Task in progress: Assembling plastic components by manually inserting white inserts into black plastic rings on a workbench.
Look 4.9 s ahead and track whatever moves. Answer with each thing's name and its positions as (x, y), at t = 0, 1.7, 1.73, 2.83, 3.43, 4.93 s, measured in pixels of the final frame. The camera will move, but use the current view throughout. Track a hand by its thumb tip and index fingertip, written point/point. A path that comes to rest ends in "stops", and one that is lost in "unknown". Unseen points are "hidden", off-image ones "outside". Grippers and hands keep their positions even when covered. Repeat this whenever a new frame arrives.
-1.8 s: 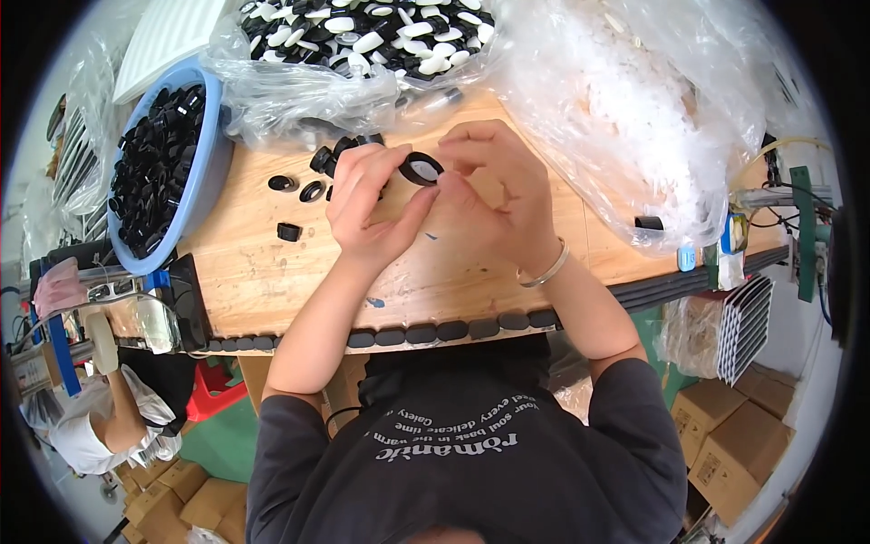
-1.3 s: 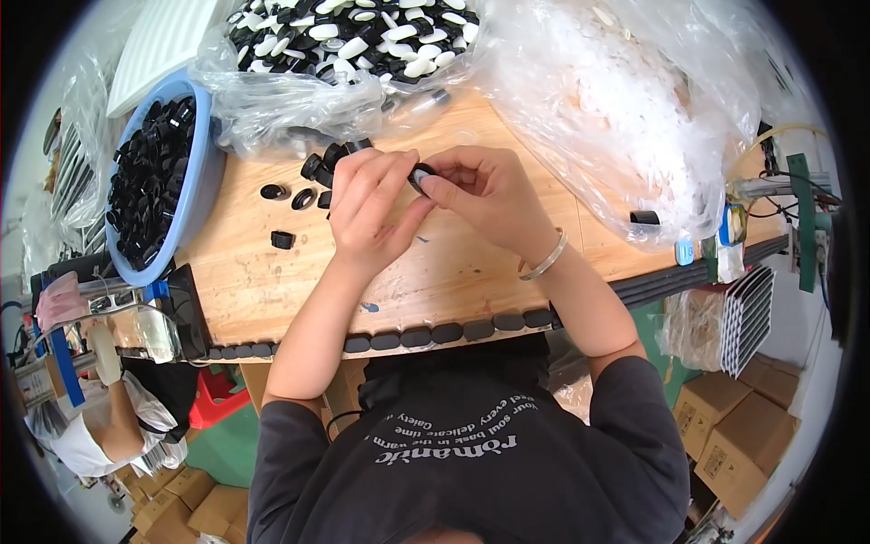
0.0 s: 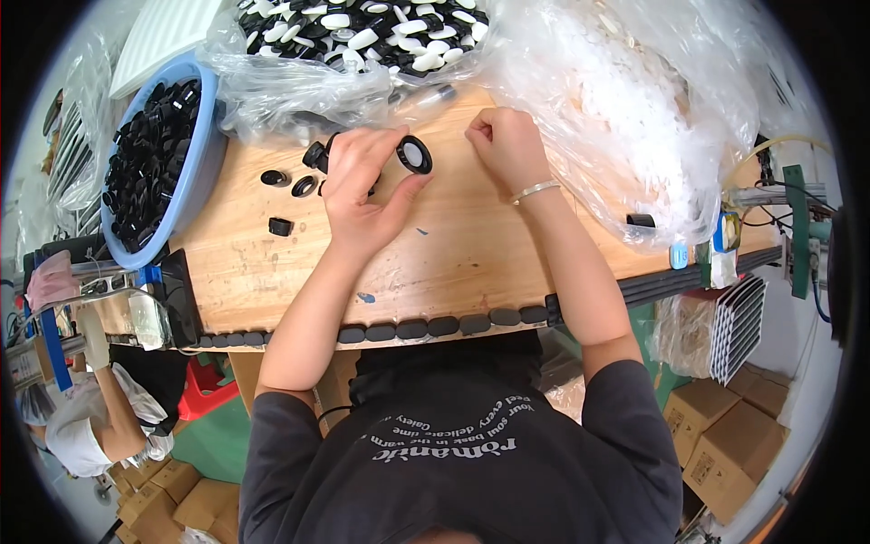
black oval ring with white insert: (413, 155) (439, 144) (438, 147) (449, 142) hidden hidden
left hand: (417, 172)/(406, 129) (413, 156)/(414, 145) (413, 156)/(414, 149) (363, 140)/(358, 133) (433, 205)/(429, 187) (433, 214)/(433, 185)
right hand: (472, 130)/(478, 129) (447, 143)/(434, 127) (446, 146)/(433, 129) (464, 140)/(461, 107) (449, 175)/(451, 167) (620, 53)/(627, 55)

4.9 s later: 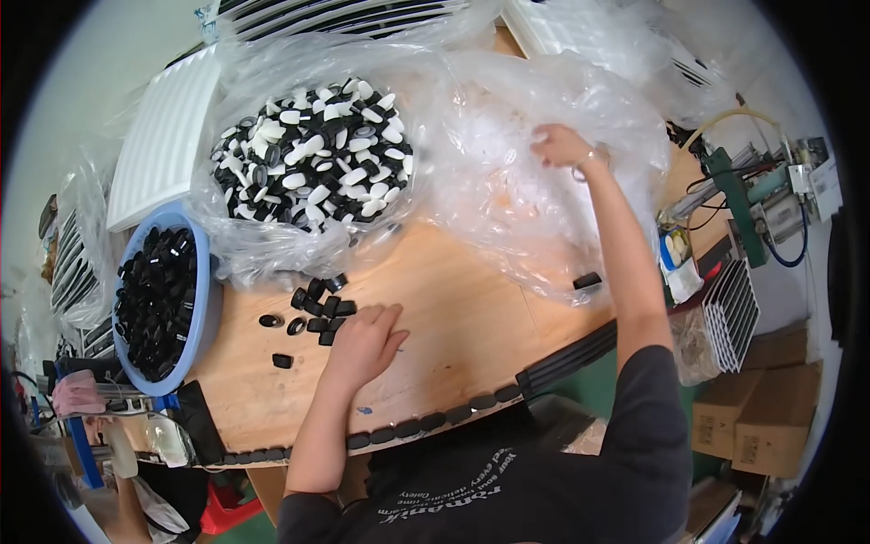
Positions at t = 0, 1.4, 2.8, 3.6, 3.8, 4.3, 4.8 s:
black oval plastic ring: hidden hidden hidden (386, 308) (386, 305) (386, 303) (387, 284)
white plastic insert: hidden hidden (475, 197) (413, 275) (398, 293) (396, 296) (407, 283)
left hand: (406, 332)/(401, 308) (421, 317)/(410, 310) (356, 308)/(346, 302) (393, 315)/(383, 297) (396, 315)/(384, 301) (398, 313)/(387, 296) (385, 300)/(378, 279)
right hand: (535, 134)/(543, 132) (525, 112)/(527, 111) (480, 194)/(477, 168) (415, 281)/(409, 267) (404, 299)/(398, 289) (400, 299)/(392, 290) (398, 293)/(390, 285)

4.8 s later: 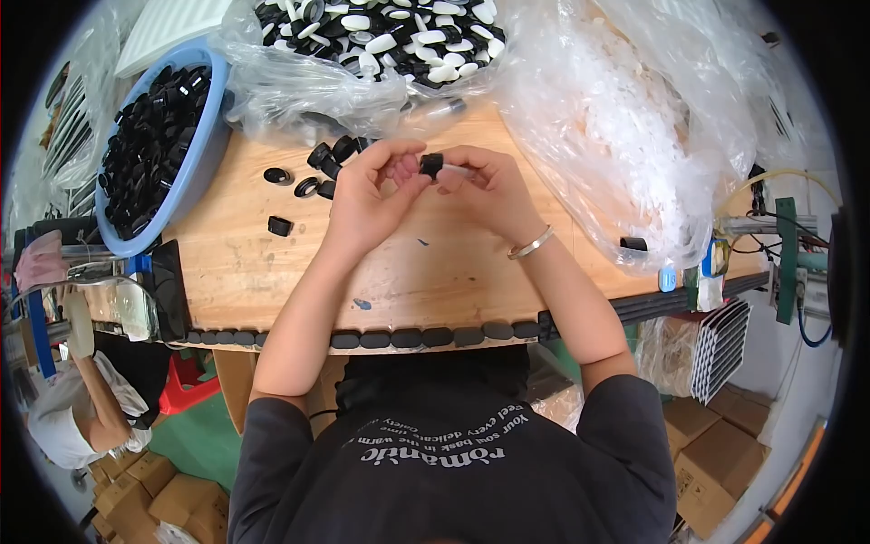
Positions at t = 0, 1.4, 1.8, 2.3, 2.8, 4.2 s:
left hand: (424, 181)/(423, 155) (418, 173)/(417, 175) (405, 173)/(407, 169) (428, 182)/(423, 150) (426, 185)/(427, 160) (426, 176)/(427, 175)
right hand: (440, 178)/(433, 167) (443, 172)/(439, 154) (430, 184)/(424, 166) (439, 180)/(433, 163) (449, 177)/(445, 164) (446, 183)/(475, 152)

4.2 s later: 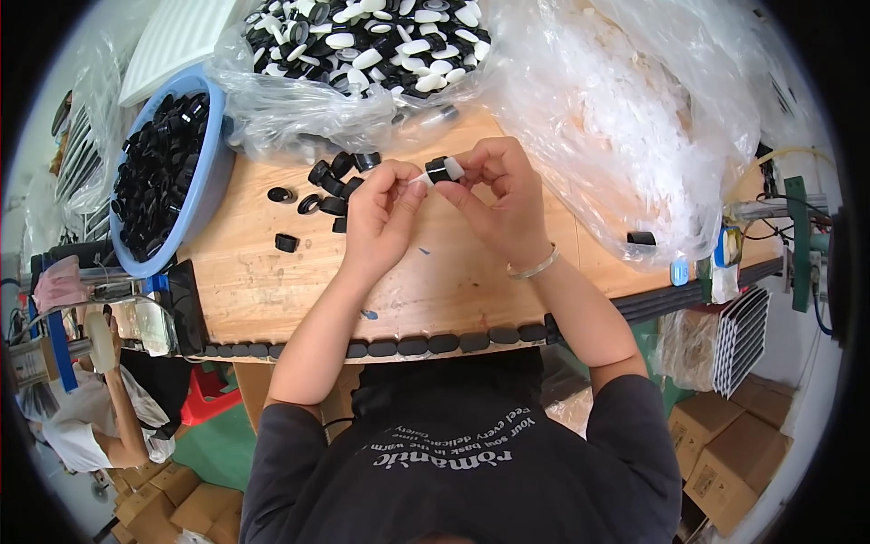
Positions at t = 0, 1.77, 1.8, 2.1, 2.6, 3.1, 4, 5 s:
black oval plastic ring: (438, 170) (438, 191) (439, 192) (437, 191) (435, 191) (434, 197) (438, 190) (415, 176)
white plastic insert: (453, 167) (440, 189) (440, 189) (438, 189) (436, 189) (436, 196) (438, 188) (418, 178)
left hand: (422, 186)/(422, 184) (423, 199)/(425, 190) (423, 200)/(428, 191) (425, 199)/(435, 187) (426, 201)/(435, 187) (419, 198)/(426, 186) (428, 201)/(437, 193) (423, 194)/(410, 160)
right hand: (441, 191)/(467, 158) (440, 207)/(442, 193) (440, 207)/(443, 191) (441, 204)/(443, 190) (440, 206)/(442, 192) (438, 210)/(443, 198) (442, 206)/(443, 190) (453, 186)/(468, 150)

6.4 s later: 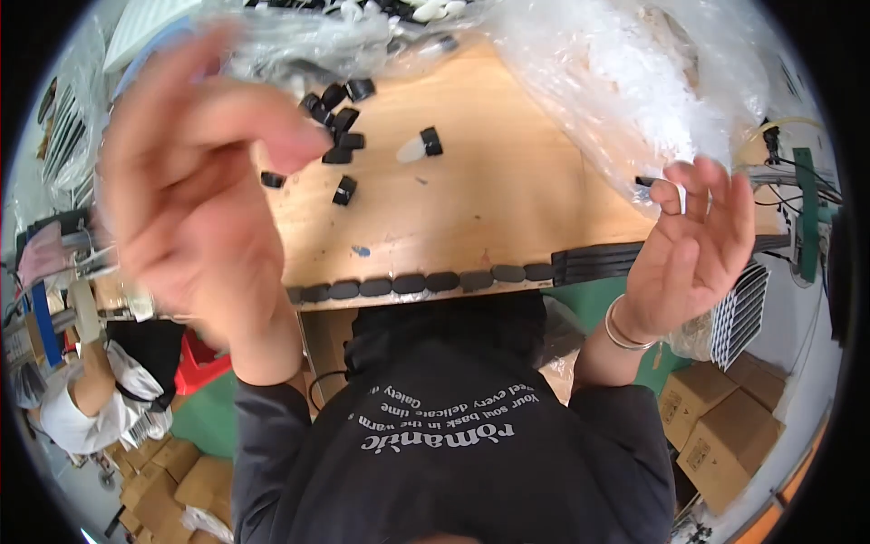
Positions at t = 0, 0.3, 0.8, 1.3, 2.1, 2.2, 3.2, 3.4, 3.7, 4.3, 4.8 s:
left hand: (131, 293)/(230, 73) (108, 484)/(109, 379) outside unknown

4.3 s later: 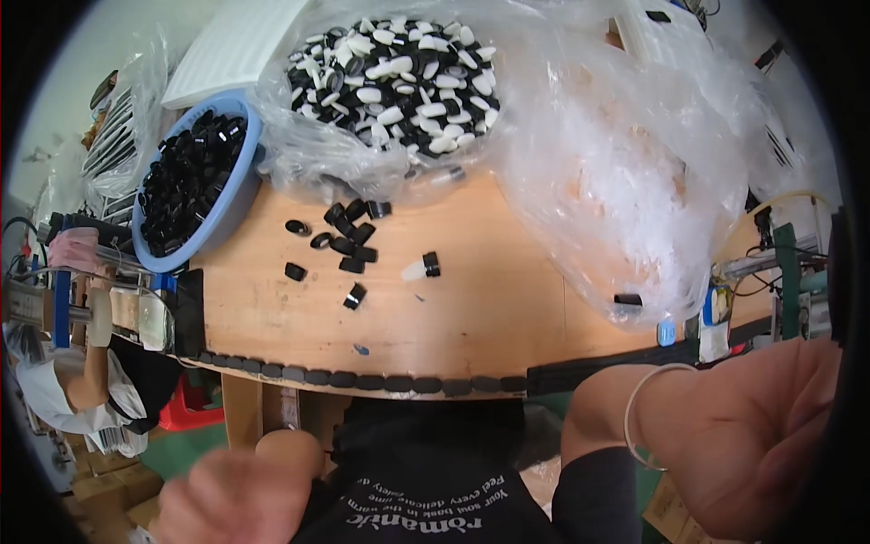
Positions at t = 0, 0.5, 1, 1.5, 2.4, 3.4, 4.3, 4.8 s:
left hand: outside (410, 350)/(417, 340) (406, 343)/(414, 333) (416, 310)/(415, 298) (258, 512)/(266, 487) (340, 484)/(429, 472) (431, 285)/(429, 243) (424, 272)/(429, 244)
right hand: (737, 530)/(759, 499) (759, 494)/(783, 428) (664, 294)/(685, 285) (642, 287)/(654, 274) (712, 526)/(760, 497) (754, 411)/(774, 378) (705, 224)/(704, 216) (583, 144)/(581, 140)

